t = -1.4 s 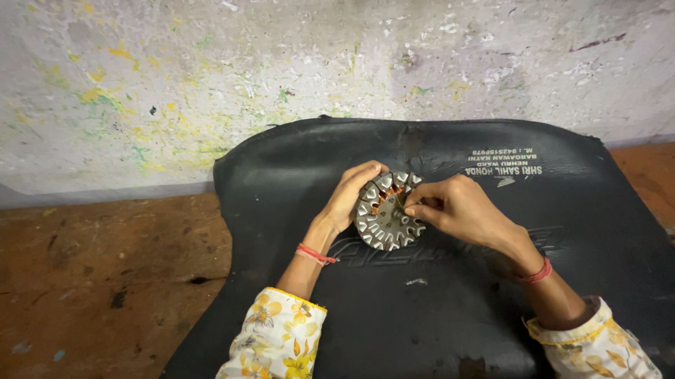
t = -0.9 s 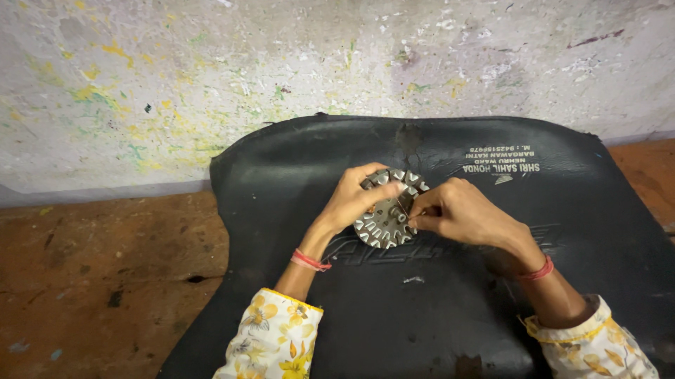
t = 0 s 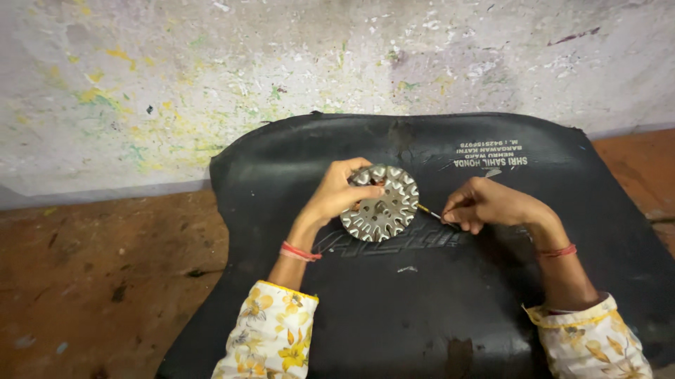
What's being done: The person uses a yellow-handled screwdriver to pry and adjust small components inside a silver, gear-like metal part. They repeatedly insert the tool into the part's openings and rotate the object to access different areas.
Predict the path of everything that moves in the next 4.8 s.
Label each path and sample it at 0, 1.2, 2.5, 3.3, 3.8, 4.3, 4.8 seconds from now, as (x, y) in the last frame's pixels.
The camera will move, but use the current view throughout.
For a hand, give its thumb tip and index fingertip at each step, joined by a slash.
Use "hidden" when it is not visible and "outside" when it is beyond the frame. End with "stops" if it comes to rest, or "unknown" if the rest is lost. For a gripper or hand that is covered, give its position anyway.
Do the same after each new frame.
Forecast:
silver gear-like motor stator with copper winding: (380, 203) (377, 205) (381, 205) (378, 206) (378, 216) (371, 206) (362, 199)
yellow-handled screwdriver: (424, 210) (423, 192) (413, 150) (412, 150) (438, 130) (488, 153) (489, 185)
left hand: (380, 194)/(377, 183) (377, 195)/(373, 190) (348, 207)/(350, 205) (353, 195)/(359, 189) (361, 171)/(365, 177) (360, 173)/(361, 170) (350, 172)/(349, 167)
right hand: (446, 219)/(446, 224) (436, 197)/(434, 192) (422, 189)/(416, 188) (419, 185)/(417, 193) (437, 163)/(424, 176) (451, 158)/(439, 173) (429, 182)/(423, 177)

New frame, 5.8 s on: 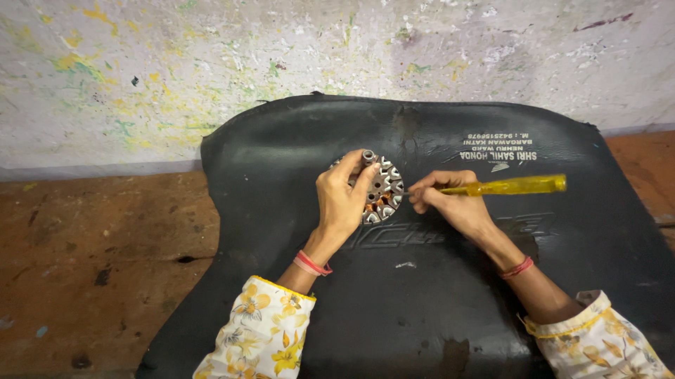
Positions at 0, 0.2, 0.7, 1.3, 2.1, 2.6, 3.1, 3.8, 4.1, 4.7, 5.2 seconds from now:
yellow-handled screwdriver: (481, 188) (485, 186) (479, 177) (475, 180) (470, 185) (468, 203) (455, 157) (475, 167) (477, 168) (478, 165) (475, 139)
left hand: (374, 165)/(368, 153) (375, 166)/(369, 154) (385, 173)/(378, 160) (370, 165)/(366, 153) (352, 152)/(351, 153) (376, 188)/(362, 161) (380, 197)/(373, 170) (353, 184)/(360, 174) (363, 180)/(363, 171) (378, 190)/(368, 169) (371, 184)/(364, 168)
right hand: (425, 190)/(413, 189) (428, 185)/(416, 186) (426, 189)/(414, 193) (420, 190)/(410, 190) (414, 189)/(406, 185) (411, 192)/(408, 193) (401, 175)/(407, 194) (422, 167)/(414, 168) (418, 166)/(417, 160) (420, 159)/(414, 153) (419, 148)/(413, 151)

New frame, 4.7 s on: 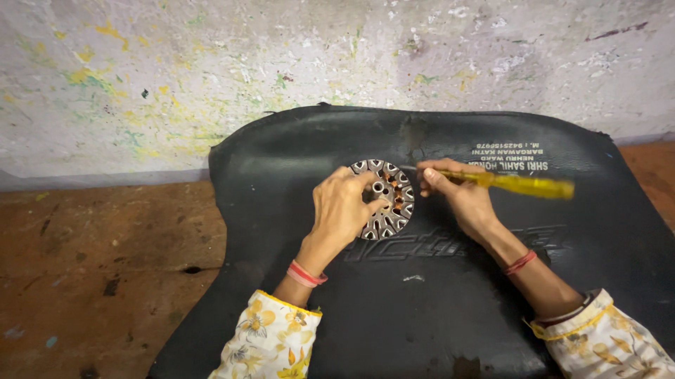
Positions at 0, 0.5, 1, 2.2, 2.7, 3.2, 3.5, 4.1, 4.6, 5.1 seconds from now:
yellow-handled screwdriver: (487, 179) (485, 153) (473, 144) (462, 138) (501, 140) (489, 228) stops
left hand: (386, 203)/(377, 182) (380, 197)/(373, 181) (380, 195)/(380, 168) (384, 188)/(382, 166) (384, 188)/(380, 171) (377, 202)/(378, 170) (364, 197)/(378, 167) (372, 200)/(379, 173) (374, 203)/(376, 175) (380, 204)/(377, 178)
right hand: (428, 173)/(422, 166) (427, 161)/(421, 164) (419, 154)/(421, 153) (405, 158)/(409, 161) (432, 148)/(435, 150) (436, 177)/(452, 155) (389, 182)/(394, 168) (389, 182)/(392, 172) stops

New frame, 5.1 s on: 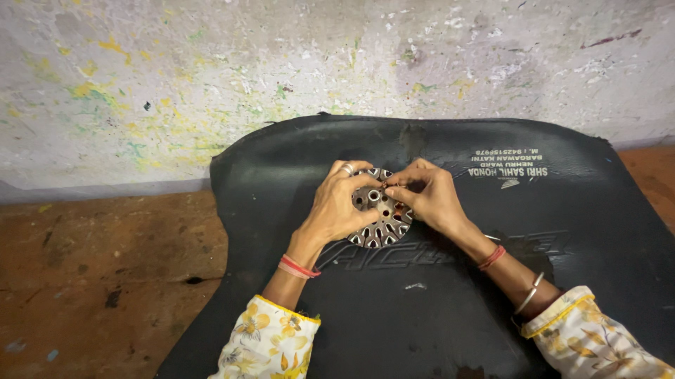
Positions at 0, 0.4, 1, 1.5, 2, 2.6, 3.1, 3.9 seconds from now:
yellow-handled screwdriver: (491, 237) (491, 237) (491, 237) (433, 218) (436, 198) stops
left hand: (380, 212)/(376, 188) (378, 210)/(375, 188) (379, 206)/(374, 180) (386, 200)/(364, 193) (372, 189)/(356, 206) (356, 185)/(368, 187) (324, 162)/(334, 161) (371, 194)/(383, 188)
right hand: (389, 193)/(388, 182) (389, 191)/(390, 180) (387, 192)/(392, 182) (422, 224)/(427, 207) (435, 185)/(441, 165) (408, 190)/(395, 182) (410, 187)/(400, 175) (388, 226)/(380, 228)

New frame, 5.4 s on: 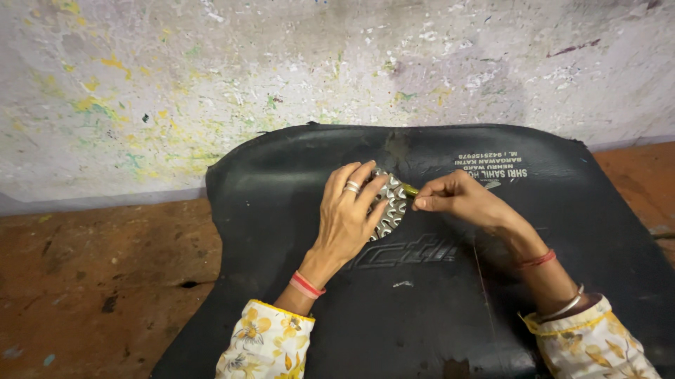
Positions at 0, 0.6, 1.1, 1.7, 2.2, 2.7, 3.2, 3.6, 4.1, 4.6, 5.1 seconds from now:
silver gear-like motor stator with copper winding: (376, 205) (377, 205) (371, 207) (371, 210) (365, 210) (387, 218) (377, 210) stops
left hand: (383, 201)/(383, 179) (377, 196)/(367, 164) (363, 166)/(369, 168) (363, 177)/(370, 178) (351, 177)/(357, 182) (363, 195)/(371, 190) (394, 215)/(387, 186) (456, 278)/(432, 281) (467, 289)/(457, 280) (416, 223)/(419, 207) (457, 271)/(467, 267)
right hand: (419, 205)/(414, 208) (421, 197)/(417, 199) (429, 204)/(423, 209) (425, 208)/(423, 208) (404, 226)/(402, 219) (428, 217)/(423, 209) (471, 250)/(469, 262) (545, 364)/(528, 361) (533, 268)/(514, 264) (456, 146)/(437, 151) (468, 181)/(428, 152)

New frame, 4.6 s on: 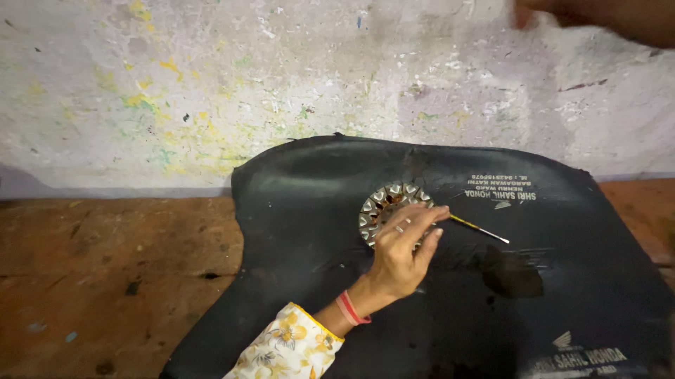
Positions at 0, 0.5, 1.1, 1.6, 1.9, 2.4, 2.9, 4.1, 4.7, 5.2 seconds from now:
silver gear-like motor stator with copper winding: (394, 217) (394, 217) (394, 217) (394, 217) (403, 216) (405, 211) (404, 207) (400, 217) (398, 219) (396, 223)
left hand: (439, 230)/(443, 214) (476, 276)/(486, 272) (469, 280)/(481, 276) (404, 204)/(407, 190) (403, 211)/(405, 201) (409, 221)/(410, 203) (406, 222)/(406, 202) (383, 182)/(390, 171) (381, 186)/(393, 185) (383, 194)/(390, 187)
right hand: (485, 160)/(464, 164) (486, 195)/(447, 166) (419, 237)/(394, 220) (430, 197)/(426, 200) (428, 197)/(425, 200) (435, 167)/(429, 169) (406, 161)/(403, 168) (407, 170)/(406, 169) (400, 178)/(401, 176) (404, 201)/(399, 194)

